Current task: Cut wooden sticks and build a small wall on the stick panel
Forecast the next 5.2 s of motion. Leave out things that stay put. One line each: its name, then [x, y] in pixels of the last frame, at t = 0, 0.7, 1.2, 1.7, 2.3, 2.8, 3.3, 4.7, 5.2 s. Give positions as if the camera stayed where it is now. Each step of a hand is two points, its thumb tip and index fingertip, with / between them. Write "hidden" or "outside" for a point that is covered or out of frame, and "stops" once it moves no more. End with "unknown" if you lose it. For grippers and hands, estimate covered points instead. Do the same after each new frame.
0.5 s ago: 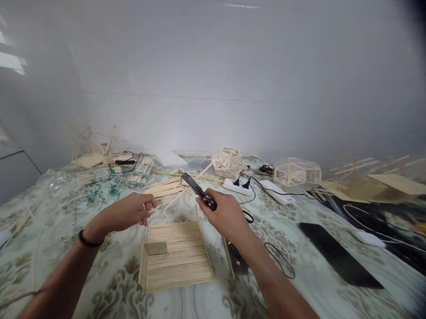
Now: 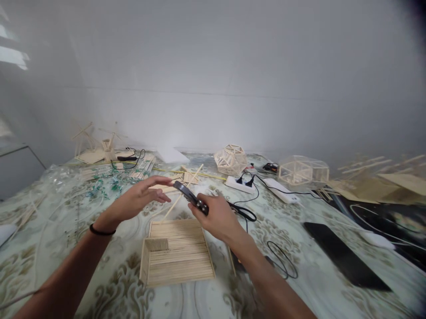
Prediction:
black cutting pliers: [191, 198] [181, 209] [208, 188] [197, 190] [204, 187] [205, 187] [206, 198] [207, 186] [207, 184]
thin wooden stick: [184, 191] [166, 222] [166, 224] [174, 217] [183, 211] [186, 211] [183, 212] hidden hidden
short wooden stick piece: hidden hidden hidden [176, 222] [178, 220] [181, 222] [177, 223] [164, 207] hidden
left hand: [162, 194]/[171, 186] [167, 228]/[184, 193] [171, 228]/[186, 201] [181, 215]/[177, 209] [189, 209]/[190, 218] [192, 211]/[192, 223] [186, 217]/[187, 229] [158, 210]/[159, 211] [152, 196]/[153, 199]
right hand: [190, 206]/[196, 211] [184, 217]/[191, 220] [190, 197]/[189, 199] [182, 202]/[185, 209] [184, 199]/[189, 206] [185, 199]/[191, 207] [212, 201]/[201, 188] [203, 193]/[212, 201] [204, 192]/[215, 201]

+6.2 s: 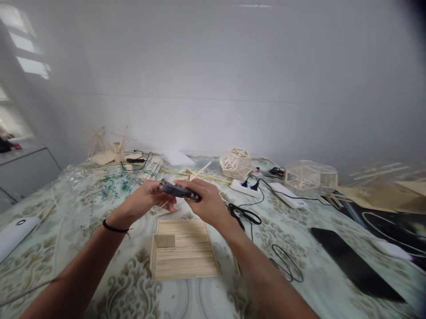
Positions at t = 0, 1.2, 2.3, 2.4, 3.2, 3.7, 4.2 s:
black cutting pliers: [180, 191] [208, 179] [221, 183] [212, 190] [200, 188] [191, 193] [182, 201]
thin wooden stick: [191, 179] [195, 183] [193, 181] [198, 181] [196, 184] [186, 189] [166, 213]
left hand: [177, 195]/[174, 200] [190, 205]/[190, 215] [187, 202]/[188, 213] [187, 208]/[189, 220] [175, 199]/[174, 204] [176, 201]/[183, 187] [170, 214]/[182, 182]
right hand: [188, 196]/[176, 186] [186, 189]/[191, 192] [213, 184]/[209, 177] [214, 190]/[205, 179] [203, 194]/[205, 194] [194, 200]/[196, 200] [187, 208]/[189, 207]

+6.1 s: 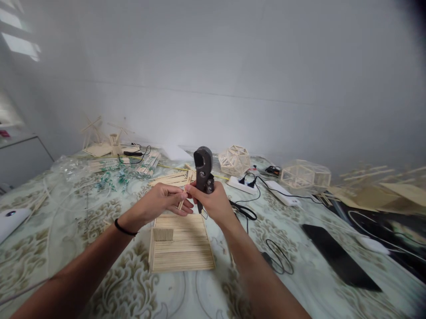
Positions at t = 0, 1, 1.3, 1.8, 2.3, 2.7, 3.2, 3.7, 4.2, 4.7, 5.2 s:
black cutting pliers: [204, 175] [195, 201] [193, 197] [215, 169] [217, 168] [213, 168] [211, 169] [216, 167] [221, 166] [214, 169] [208, 172]
thin wooden stick: [185, 193] [179, 209] hidden hidden hidden hidden hidden hidden hidden hidden hidden
left hand: [189, 195]/[191, 204] [181, 212]/[181, 220] [180, 212]/[178, 221] [168, 203]/[166, 206] [162, 194]/[162, 197] [160, 196]/[160, 198] [155, 192]/[159, 194] [183, 187]/[180, 189] [186, 190]/[188, 198] [191, 192]/[194, 203] [191, 191]/[194, 201]
right hand: [185, 185]/[189, 192] [199, 191]/[191, 183] [195, 191]/[197, 195] [208, 176]/[214, 186] [210, 175]/[217, 185] [208, 174]/[214, 185] [205, 176]/[211, 186] [198, 173]/[198, 172] [200, 173]/[201, 178] [193, 179]/[194, 181] [189, 183]/[190, 188]

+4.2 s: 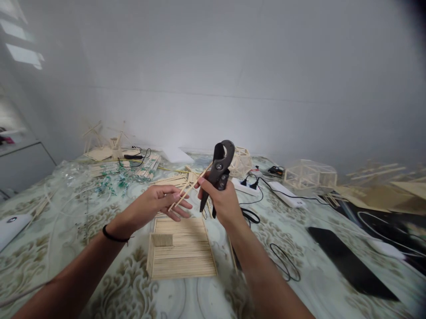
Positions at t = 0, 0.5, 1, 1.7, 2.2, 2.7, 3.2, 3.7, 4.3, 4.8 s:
black cutting pliers: [219, 169] [212, 173] [206, 176] [195, 202] [194, 197] [194, 186] [191, 189] [179, 202] [198, 185] [194, 185]
thin wooden stick: [194, 184] [191, 188] [191, 187] [207, 190] [205, 181] [192, 179] [186, 184] [177, 189] [172, 197] [168, 201]
left hand: [183, 195]/[187, 202] [189, 198]/[192, 208] [188, 196]/[192, 205] [185, 208]/[186, 223] [184, 206]/[184, 217] [168, 205]/[166, 208] [171, 193]/[173, 190] [173, 220]/[187, 189] [176, 209]/[183, 193] [174, 204]/[181, 186]
right hand: [198, 177]/[199, 182] [190, 183]/[192, 185] [186, 188]/[188, 193] [200, 195]/[191, 184] [200, 198]/[197, 195] [200, 193]/[200, 190] [196, 196]/[197, 195] [187, 209]/[181, 205] [190, 194]/[185, 186] [191, 193]/[185, 190]

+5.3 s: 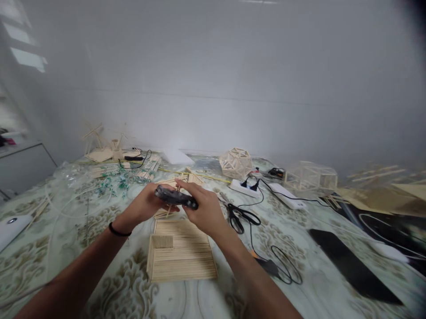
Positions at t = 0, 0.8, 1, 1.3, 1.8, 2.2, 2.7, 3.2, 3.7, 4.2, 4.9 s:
black cutting pliers: [176, 197] [198, 179] [201, 177] [199, 177] [200, 179] [201, 178] [206, 176] [197, 180] [213, 173] [203, 176] [209, 176]
thin wooden stick: [173, 201] [179, 199] [182, 197] [181, 200] [180, 201] [181, 201] [178, 188] [180, 198] [190, 189] [181, 201] [184, 199]
left hand: [181, 200]/[178, 202] [183, 198]/[185, 207] [185, 201]/[186, 211] [185, 201]/[187, 212] [186, 201]/[189, 211] [186, 202]/[189, 211] [184, 198]/[185, 184] [180, 196]/[178, 197] [182, 206]/[178, 213] [184, 203]/[184, 213] [188, 204]/[191, 210]
right hand: [187, 203]/[176, 180] [182, 194]/[183, 188] [183, 191]/[185, 189] [182, 191]/[184, 188] [182, 194]/[185, 188] [184, 192]/[186, 189] [187, 188]/[190, 189] [182, 193]/[185, 194] [193, 183]/[195, 184] [185, 189]/[187, 189] [187, 186]/[188, 185]

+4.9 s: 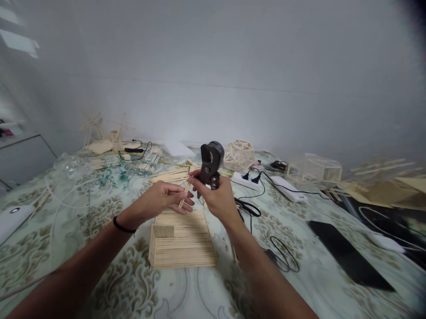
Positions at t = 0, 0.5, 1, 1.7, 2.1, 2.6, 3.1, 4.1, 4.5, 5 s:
black cutting pliers: [211, 167] [198, 185] [193, 193] [204, 172] [204, 172] [202, 173] [204, 171] [202, 170] [212, 167] [233, 158]
thin wooden stick: [186, 191] [182, 196] [181, 201] hidden hidden hidden hidden hidden hidden hidden
thin wooden stick: hidden hidden hidden hidden hidden hidden hidden [177, 180] [191, 177] [196, 170]
left hand: [190, 195]/[193, 201] [183, 202]/[184, 212] [181, 208]/[180, 217] [166, 200]/[166, 202] [163, 204]/[164, 205] [164, 200]/[164, 201] [162, 194]/[161, 188] [172, 186]/[169, 189] [184, 190]/[178, 193] [183, 189]/[177, 192]
right hand: [189, 177]/[190, 176] [206, 187]/[196, 176] [200, 193]/[193, 187] [203, 178]/[209, 186] [202, 179]/[209, 186] [199, 180]/[207, 187] [200, 178]/[205, 186] [195, 178]/[197, 180] [194, 176]/[191, 174] [207, 168]/[212, 156]

